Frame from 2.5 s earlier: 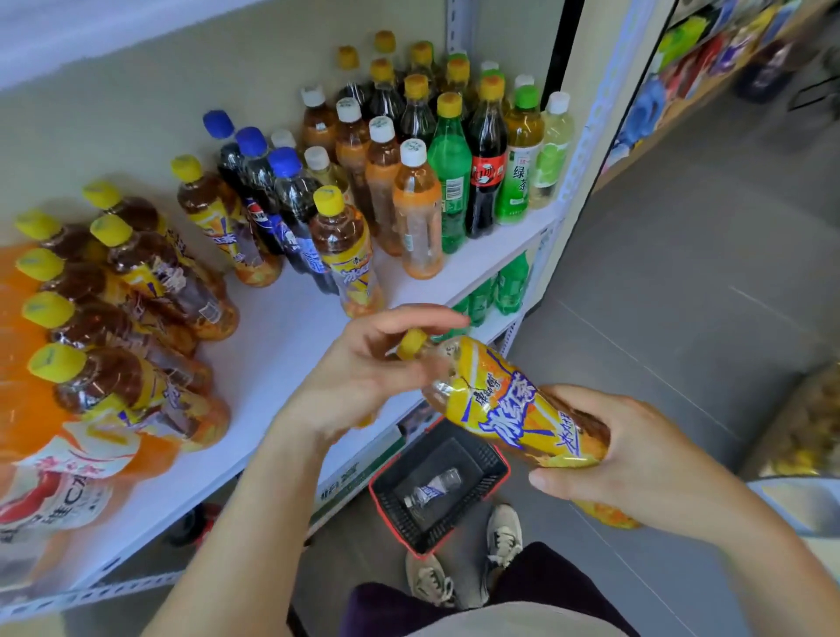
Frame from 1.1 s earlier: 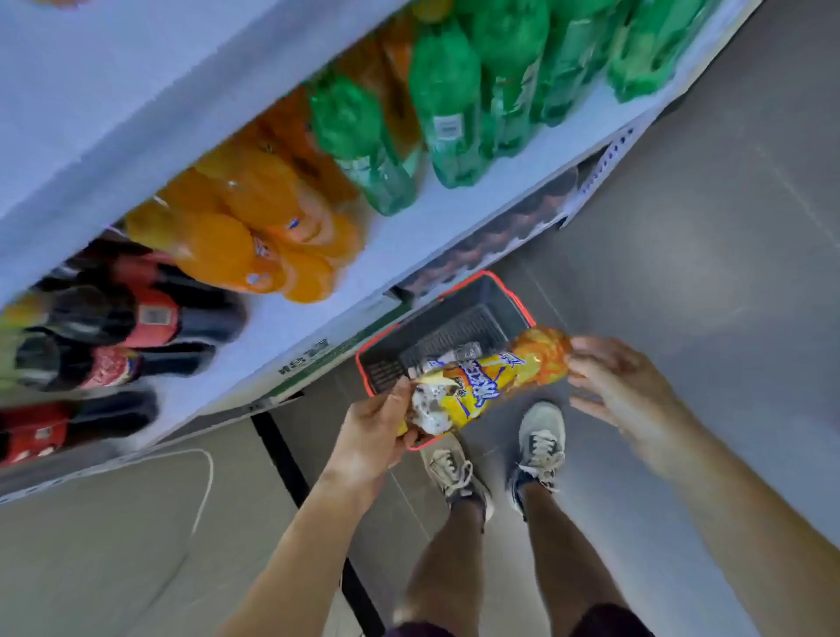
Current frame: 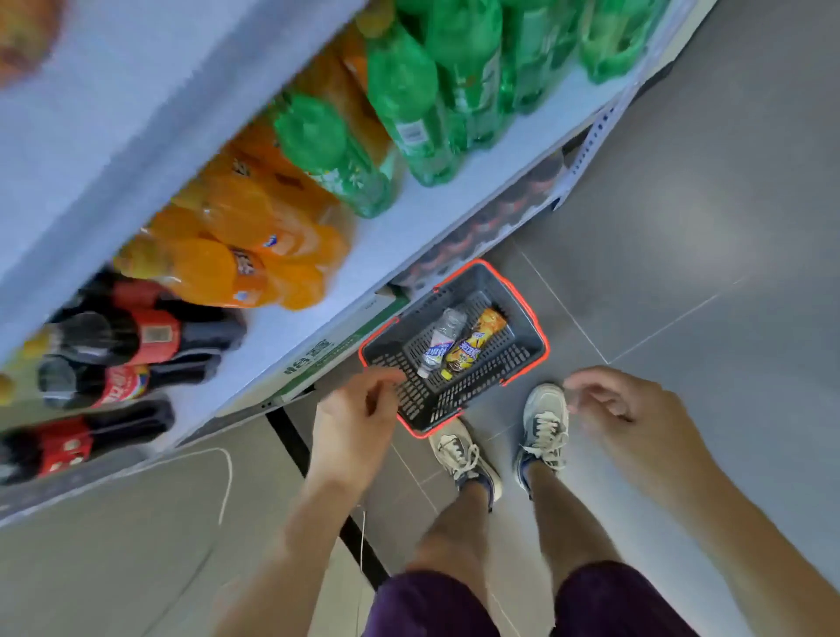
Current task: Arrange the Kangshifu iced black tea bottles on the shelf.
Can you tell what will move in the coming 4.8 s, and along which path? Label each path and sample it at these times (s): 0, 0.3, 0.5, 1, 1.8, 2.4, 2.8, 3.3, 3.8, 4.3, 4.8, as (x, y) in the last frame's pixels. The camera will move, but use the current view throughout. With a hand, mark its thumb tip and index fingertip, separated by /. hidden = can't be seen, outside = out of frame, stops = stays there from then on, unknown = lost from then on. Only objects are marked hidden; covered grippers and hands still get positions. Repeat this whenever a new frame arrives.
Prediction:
left hand: (384, 392)/(407, 381) outside/(40, 565) unknown
right hand: (579, 406)/(560, 398) (631, 388)/(574, 376) unknown

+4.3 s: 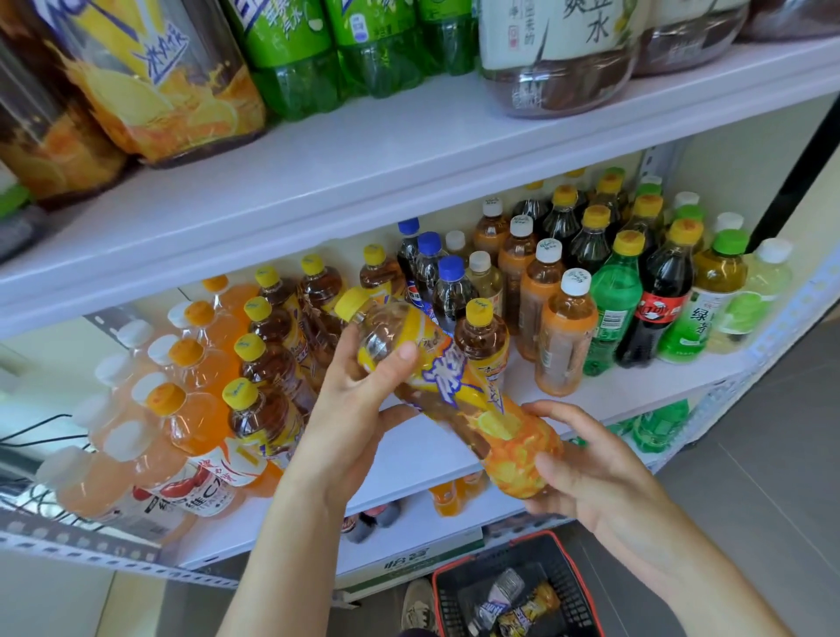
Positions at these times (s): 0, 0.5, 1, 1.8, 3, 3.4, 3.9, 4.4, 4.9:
yellow-capped iced black tea bottle: (453, 391) (436, 389) (399, 318) (388, 297) stops
yellow-capped iced black tea bottle: (482, 348) (482, 348) (482, 348) (446, 371) (416, 334) stops
yellow-capped iced black tea bottle: (323, 299) (323, 299) (323, 299) (323, 299) (352, 342) (436, 450) (473, 414) (479, 416) (484, 394)
left hand: (415, 351)/(385, 312) (401, 341)/(377, 320) (421, 319)/(379, 276) (463, 365)/(449, 326) (357, 325)/(339, 312) (327, 331)/(339, 357) (418, 377)/(427, 376) (486, 362)/(485, 360) (480, 349)/(440, 330)
right hand: (533, 460)/(516, 409) (525, 409)/(473, 454) (479, 364)/(499, 298) (434, 384)/(445, 337) (446, 430)/(440, 415) (486, 436)/(435, 503) (523, 471)/(506, 434) (553, 462)/(501, 457) (523, 504)/(536, 436)

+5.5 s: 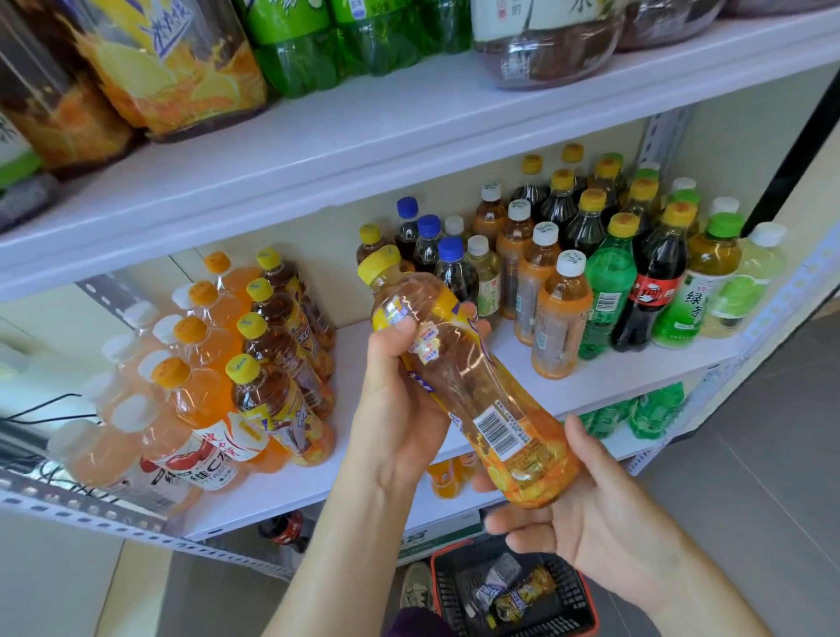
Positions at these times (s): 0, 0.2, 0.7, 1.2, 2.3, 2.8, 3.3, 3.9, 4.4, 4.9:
yellow-capped iced black tea bottle: (470, 381) (460, 383) (464, 404) (443, 422) (435, 369) (426, 360) stops
yellow-capped iced black tea bottle: (282, 410) (282, 410) (282, 410) (282, 410) (282, 410) (282, 410) (274, 426) (298, 410) (287, 393) (281, 414)
left hand: (423, 321)/(459, 305) (411, 305)/(452, 303) (407, 335)/(412, 330) (393, 315)/(425, 329) (410, 298)/(412, 267) (267, 356)/(277, 329) (300, 404)/(278, 396) (227, 332)/(253, 328) (218, 321)/(239, 331) (206, 324)/(227, 351)
right hand: (559, 418)/(477, 442) (534, 465)/(495, 437) (503, 501)/(523, 407) (462, 514)/(468, 439) (436, 406)/(446, 367) (459, 415)/(457, 376) (369, 474)/(363, 429) (387, 413)/(354, 438) (393, 412)/(386, 405) (371, 456)/(382, 415)

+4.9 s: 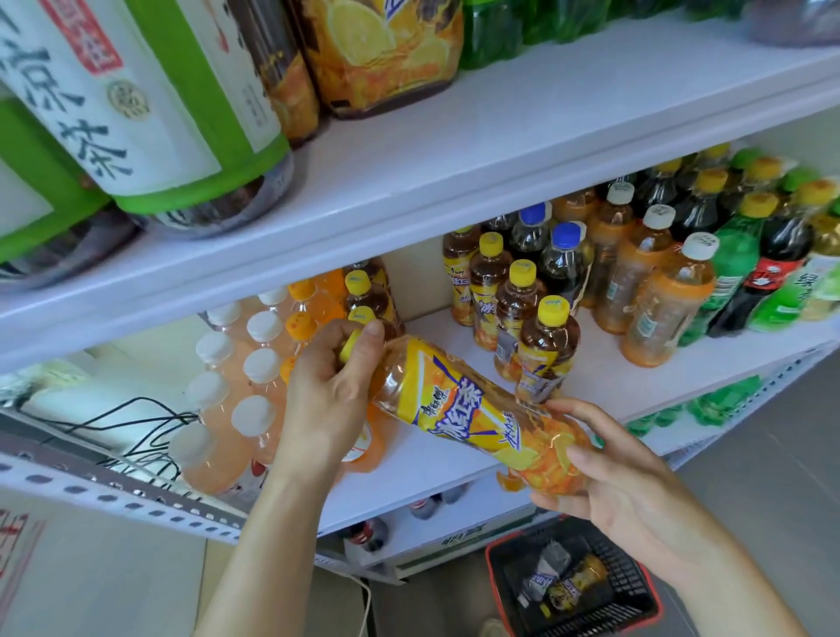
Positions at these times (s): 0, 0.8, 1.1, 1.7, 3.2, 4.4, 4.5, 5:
yellow-capped iced black tea bottle: (470, 411) (481, 396) (492, 395) (452, 312) (426, 271) stops
yellow-capped iced black tea bottle: (364, 320) (364, 320) (364, 320) (364, 320) (395, 368) hidden hidden (482, 390)
left hand: (376, 317)/(382, 346) (386, 305)/(395, 318) (397, 329)/(398, 323) (424, 261)/(405, 260) (376, 345)/(391, 316) unknown
right hand: (552, 453)/(534, 409) (564, 432)/(543, 390) (588, 392)/(532, 417) (556, 344)/(587, 292) (552, 381)/(551, 353) unknown

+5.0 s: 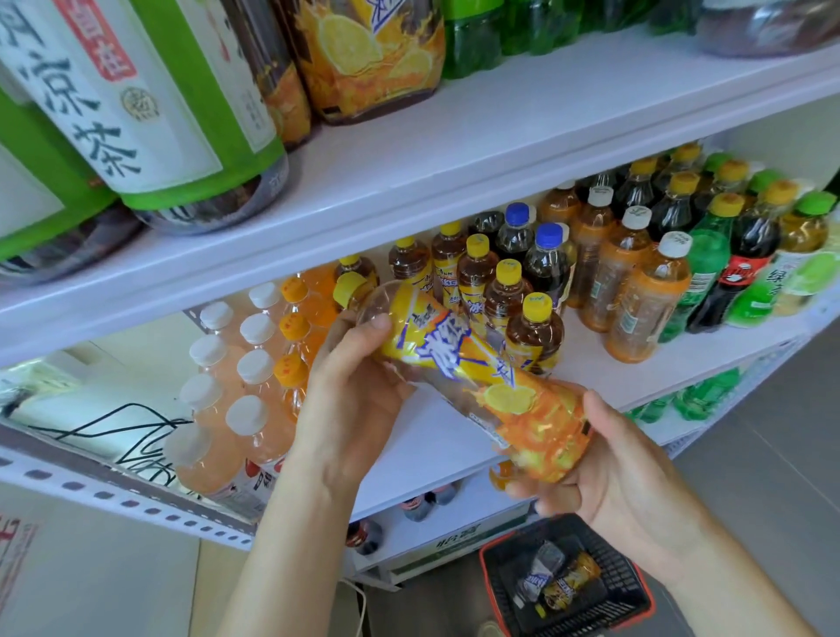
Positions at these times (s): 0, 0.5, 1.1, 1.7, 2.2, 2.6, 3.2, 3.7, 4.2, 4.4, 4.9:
yellow-capped iced black tea bottle: (470, 381) (454, 387) (484, 382) (502, 391) (480, 382) (447, 332) (447, 302) (444, 287) stops
yellow-capped iced black tea bottle: (362, 295) (362, 295) (362, 295) (362, 295) (362, 295) (362, 295) (362, 295) (395, 328) (479, 393) (510, 430) (652, 486)
left hand: (392, 320)/(393, 291) (409, 319)/(392, 304) (421, 329)/(415, 302) (412, 327)/(415, 319) (417, 316)/(418, 326) (443, 282)/(424, 278) (426, 269)/(420, 249) (371, 320)/(379, 291) (440, 312)/(429, 319) (424, 298)/(415, 342) (484, 334)/(498, 350)

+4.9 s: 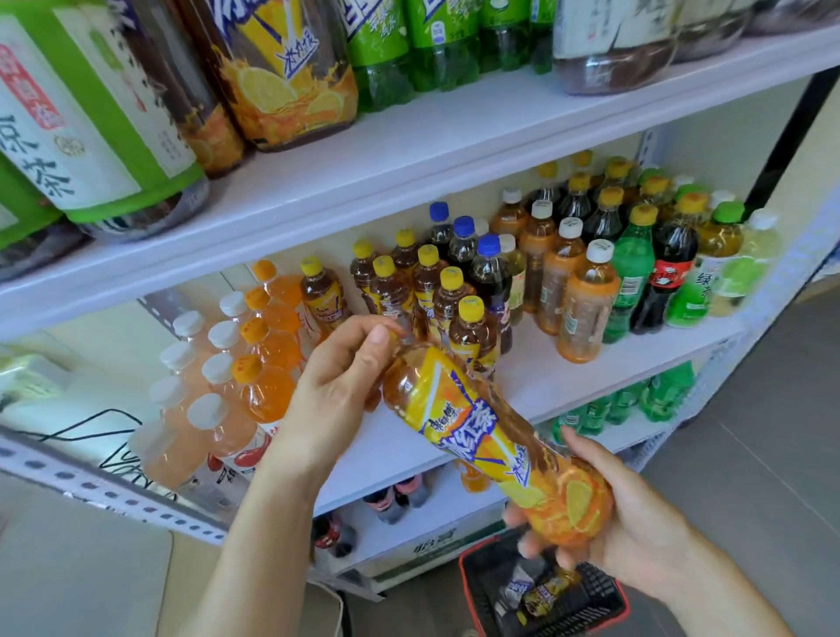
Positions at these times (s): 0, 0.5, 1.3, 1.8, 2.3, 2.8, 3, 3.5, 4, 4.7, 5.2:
yellow-capped iced black tea bottle: (488, 437) (543, 424) (505, 396) (457, 402) (440, 404) (401, 362) (410, 343) (414, 330) stops
yellow-capped iced black tea bottle: (324, 297) (324, 297) (324, 297) (324, 297) (324, 297) (324, 297) (324, 297) (324, 297) (347, 320) (416, 412) (427, 416)
left hand: (387, 326)/(408, 341) (397, 334)/(409, 326) (371, 320)/(388, 326) (346, 297)/(344, 336) (336, 320)/(352, 336) (402, 320)/(381, 312) (415, 302)/(394, 292) (374, 296)/(370, 274) (353, 301)/(338, 288) (318, 331)/(330, 346) (312, 355)/(323, 373)
right hand: (575, 429)/(491, 463) (629, 410)/(561, 482) (612, 392)/(546, 452) (550, 435)/(504, 409) (534, 403)/(483, 451) (497, 375)/(498, 337) (472, 357)/(474, 294) (476, 351)/(479, 291) (505, 376)/(497, 341) (494, 414)/(456, 437) (507, 443)/(488, 388)

